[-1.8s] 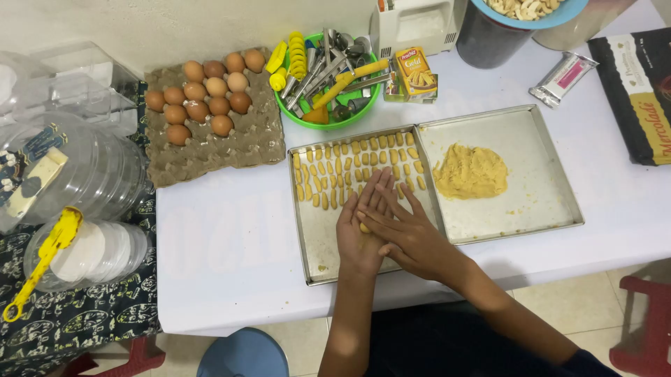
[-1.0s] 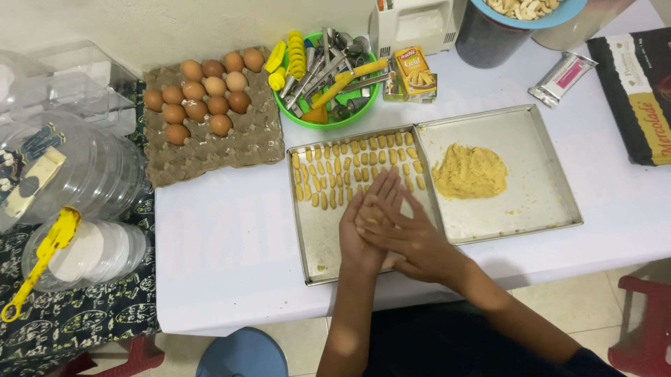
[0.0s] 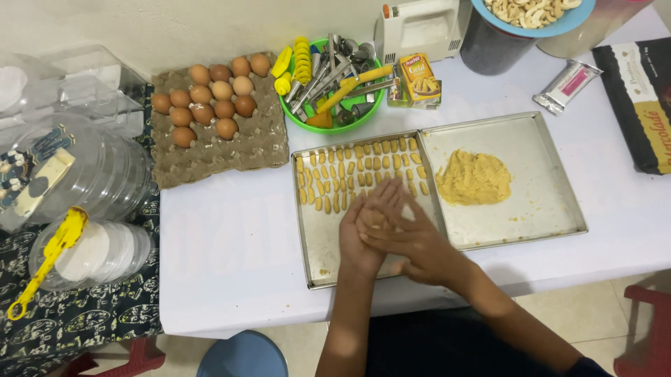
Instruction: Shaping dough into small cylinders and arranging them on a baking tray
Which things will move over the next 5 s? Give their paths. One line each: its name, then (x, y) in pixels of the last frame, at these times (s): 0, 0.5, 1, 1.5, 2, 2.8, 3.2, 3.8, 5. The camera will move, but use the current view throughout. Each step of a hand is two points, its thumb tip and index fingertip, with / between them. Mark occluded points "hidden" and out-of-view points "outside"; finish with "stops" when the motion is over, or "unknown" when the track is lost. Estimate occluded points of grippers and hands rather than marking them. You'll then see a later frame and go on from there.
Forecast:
left hand: (360, 191)/(388, 177) (361, 194)/(385, 178) (360, 192)/(384, 177) (355, 189)/(381, 172) (353, 183)/(379, 165) (365, 179)/(393, 169) (368, 181)/(394, 170) (372, 180)/(397, 168) (375, 190)/(384, 198)
right hand: (390, 279)/(359, 240) (389, 254)/(368, 204) (381, 252)/(370, 215) (377, 283)/(354, 231) (372, 280)/(350, 228) (370, 233)/(365, 214) (372, 228)/(367, 215) (372, 227)/(372, 217) (381, 232)/(379, 220)

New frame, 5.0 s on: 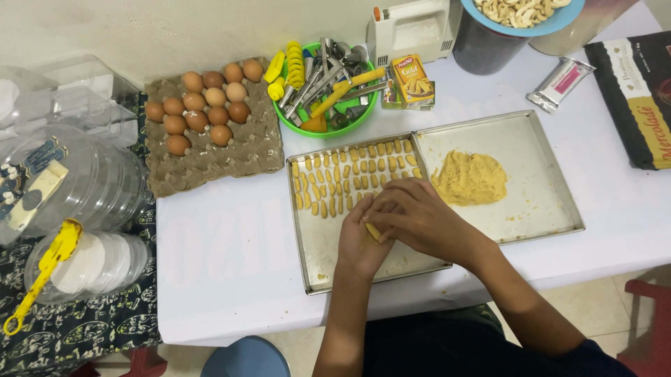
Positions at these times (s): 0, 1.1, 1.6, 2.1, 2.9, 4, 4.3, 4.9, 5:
small yellow dough piece: (373, 231) (372, 236) (371, 222) (372, 179) (302, 211) stops
left hand: (372, 193)/(382, 201) (366, 192)/(386, 192) (350, 211)/(369, 194) (317, 244)/(328, 228) (320, 246)/(328, 236) (325, 247)/(332, 236) (327, 246)/(335, 236) (324, 240)/(327, 232) (322, 236)/(324, 228)
right hand: (379, 235)/(377, 223) (374, 246)/(369, 229) (378, 235)/(368, 212) (377, 192)/(373, 173) (303, 220)/(300, 205) (340, 185)/(337, 168) (365, 173)/(366, 159) (458, 163)/(447, 146) (491, 160)/(476, 141)

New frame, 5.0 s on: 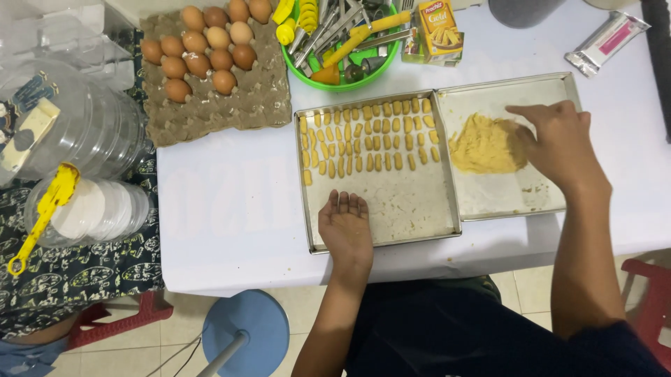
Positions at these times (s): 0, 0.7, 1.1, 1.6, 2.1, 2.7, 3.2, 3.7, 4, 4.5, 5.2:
small yellow dough piece: hidden hidden hidden (518, 151) (522, 154) (503, 155) (497, 153) (491, 155) (502, 153) (425, 205) (394, 214)
left hand: (331, 202)/(334, 194) (341, 190)/(344, 182) (332, 183)/(333, 174) (332, 173)/(333, 169) (346, 188)/(349, 184) (347, 195)/(350, 190) (356, 197)/(358, 193) (356, 200)/(360, 196) (357, 199)/(362, 195) (373, 193)/(391, 176) (387, 183)/(408, 165)
right hand: (521, 130)/(507, 108) (521, 159)/(517, 135) (524, 153)/(520, 140) (526, 158)/(520, 146) (520, 162)/(523, 152) (496, 164)/(503, 153) (488, 162)/(500, 151) (500, 158)/(493, 151) (498, 158)/(504, 145) (426, 214)/(425, 199) (397, 232)/(393, 208)

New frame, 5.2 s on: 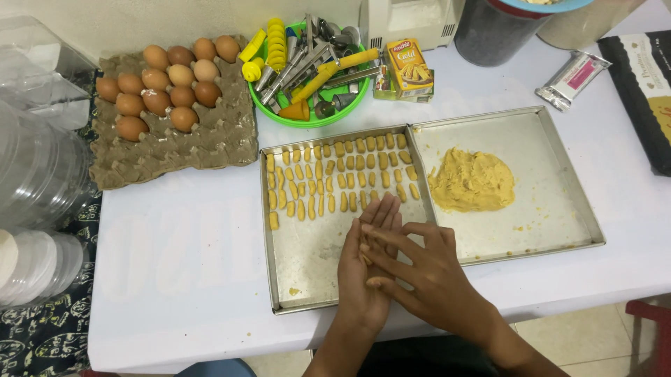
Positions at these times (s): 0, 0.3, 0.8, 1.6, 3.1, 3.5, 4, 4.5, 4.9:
small yellow dough piece: (366, 257) hidden hidden hidden hidden hidden hidden (364, 255) (354, 271)
left hand: (356, 220)/(380, 200) (351, 219)/(380, 194) (352, 220)/(378, 194) (353, 214)/(388, 195) (356, 220)/(386, 198) (354, 220)/(387, 199) (353, 218)/(393, 204) (359, 216)/(398, 201) (347, 211)/(387, 195)
right hand: (370, 279)/(363, 249) (371, 311)/(356, 254) (396, 295)/(369, 257) (398, 362)/(345, 287) (378, 311)/(344, 252) (380, 312)/(350, 247) (391, 351)/(344, 277) (378, 297)/(360, 232) (381, 373)/(338, 287)

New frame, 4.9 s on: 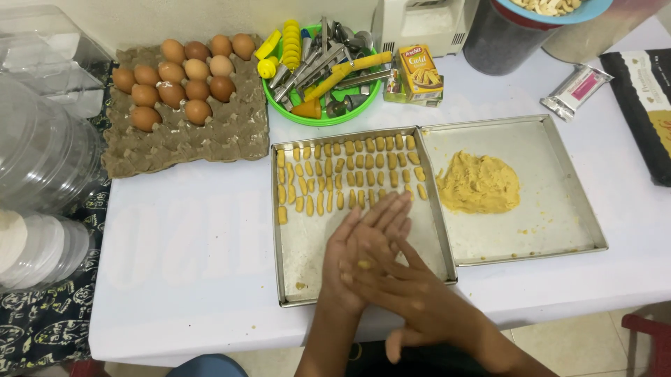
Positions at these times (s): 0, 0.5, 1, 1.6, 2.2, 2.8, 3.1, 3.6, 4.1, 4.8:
small yellow dough piece: (364, 264) (373, 235) (369, 242) (364, 251) (359, 240) (374, 248) (378, 249) (378, 249) (378, 247) (393, 241)
left hand: (357, 206)/(397, 192) (362, 211)/(395, 194) (353, 208)/(393, 193) (355, 207)/(390, 189) (353, 200)/(387, 181) (361, 201)/(406, 202) (366, 202)/(408, 204) (369, 204)/(411, 204) (370, 205)/(416, 200) (366, 208)/(409, 197)
right hand: (390, 364)/(347, 280) (396, 296)/(376, 223) (406, 303)/(377, 238) (398, 331)/(364, 250) (383, 293)/(367, 236) (385, 253)/(370, 236) (386, 251)/(370, 238) (387, 257)/(370, 240) (384, 262)/(380, 240) (395, 252)/(400, 240)

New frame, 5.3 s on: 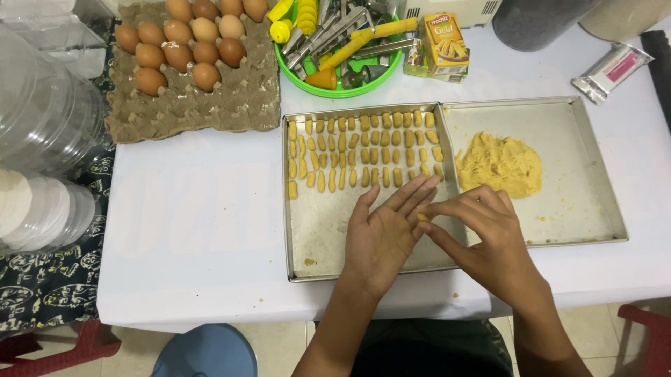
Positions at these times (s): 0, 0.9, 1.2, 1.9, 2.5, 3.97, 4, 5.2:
small yellow dough piece: (423, 218) (453, 177) (433, 188) (438, 194) hidden (444, 193) (444, 193) hidden
left hand: (381, 186)/(426, 175) (323, 182)/(367, 163) (326, 188)/(367, 166) (333, 186)/(372, 168) (333, 187)/(372, 169) (336, 188)/(375, 171) (336, 188)/(375, 171) (378, 192)/(417, 170)
right hand: (421, 228)/(424, 214) (451, 189)/(454, 177) (439, 189)/(442, 185) (445, 197)/(437, 188) (465, 202)/(440, 197) (517, 185)/(517, 161) (518, 185)/(517, 162) (394, 233)/(391, 227)

